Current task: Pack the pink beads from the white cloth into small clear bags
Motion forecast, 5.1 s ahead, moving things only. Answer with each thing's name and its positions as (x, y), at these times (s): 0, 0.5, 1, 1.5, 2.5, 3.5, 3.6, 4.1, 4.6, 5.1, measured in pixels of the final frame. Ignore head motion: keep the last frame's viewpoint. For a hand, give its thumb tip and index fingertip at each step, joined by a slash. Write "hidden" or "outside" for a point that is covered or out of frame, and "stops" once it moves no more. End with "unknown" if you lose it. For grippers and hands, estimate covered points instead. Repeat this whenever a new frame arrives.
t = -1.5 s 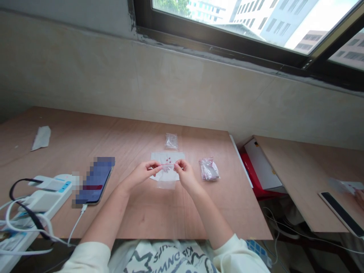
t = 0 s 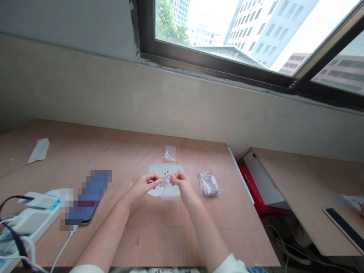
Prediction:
small clear zip bag: (168, 185) (165, 179) (172, 150) (169, 151) stops
small clear zip bag: hidden hidden hidden hidden (205, 182) (161, 177) (160, 177) (157, 175) (154, 178) (159, 184)
small clear zip bag: hidden hidden hidden hidden hidden (188, 189) (188, 189) (190, 188) (210, 178) (207, 184)
left hand: (163, 180)/(161, 185) (161, 170)/(160, 175) (148, 176)/(146, 178) (146, 179)/(147, 180) (147, 181)/(145, 181) (156, 178)/(156, 178) (154, 178)/(153, 177) (152, 176)/(151, 175) (152, 181)/(151, 178) (161, 186)/(157, 186)
right hand: (171, 175)/(175, 181) (166, 179)/(165, 182) (173, 156)/(172, 158) (173, 153)/(173, 153) (211, 181)/(208, 180) (189, 196)/(186, 190) (191, 197)/(185, 194) (190, 196)/(185, 194) (216, 179)/(213, 177) (160, 182)/(162, 187)

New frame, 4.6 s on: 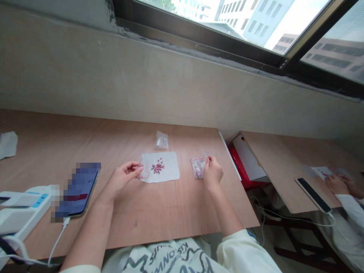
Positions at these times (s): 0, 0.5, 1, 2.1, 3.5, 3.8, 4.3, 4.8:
small clear zip bag: (147, 165) (152, 171) (158, 176) (156, 169) (140, 170) (141, 169) (146, 166) (147, 162)
left hand: (145, 168)/(143, 166) (154, 173)/(150, 173) (157, 174)/(158, 176) (154, 173)/(153, 175) (136, 170)/(134, 174) (137, 168)/(134, 174) (141, 163)/(138, 168) (144, 160)/(141, 165)
right hand: (208, 161)/(205, 161) (153, 169)/(156, 174) (157, 170)/(158, 173) (156, 173)/(156, 170) (155, 172)/(155, 174) (155, 171)/(156, 173) (156, 169)/(157, 172) (157, 169)/(158, 171)

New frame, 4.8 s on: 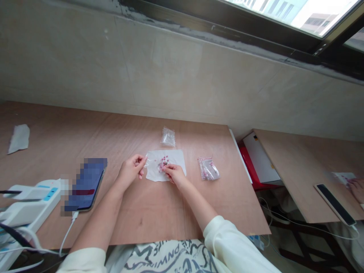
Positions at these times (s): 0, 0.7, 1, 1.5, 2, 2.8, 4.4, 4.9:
small clear zip bag: (152, 161) (155, 161) (155, 161) (159, 161) (165, 169) (163, 170) (170, 134) (168, 136)
left hand: (150, 159)/(146, 164) (151, 161)/(148, 165) (151, 160)/(148, 165) (152, 168)/(151, 172) (159, 161)/(160, 162) (159, 164)/(160, 164) (155, 139)/(157, 134) (164, 141)/(167, 135)
right hand: (163, 168)/(164, 170) (164, 167)/(165, 170) (164, 167)/(165, 170) (170, 162)/(171, 163) (173, 161)/(172, 158) (169, 163)/(172, 165) (175, 133)/(174, 135) (173, 133)/(173, 133)

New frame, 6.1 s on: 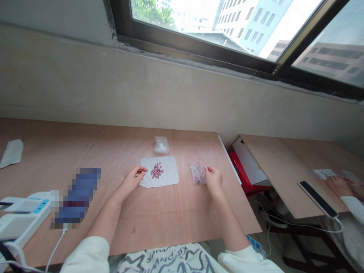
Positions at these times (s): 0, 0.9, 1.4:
small clear zip bag: (198, 172) (160, 173) (156, 180)
left hand: (147, 172)/(147, 172) (155, 177)/(155, 179) (156, 181)/(156, 186)
right hand: (206, 167)/(203, 169) (166, 168)/(168, 168) (153, 177)/(156, 185)

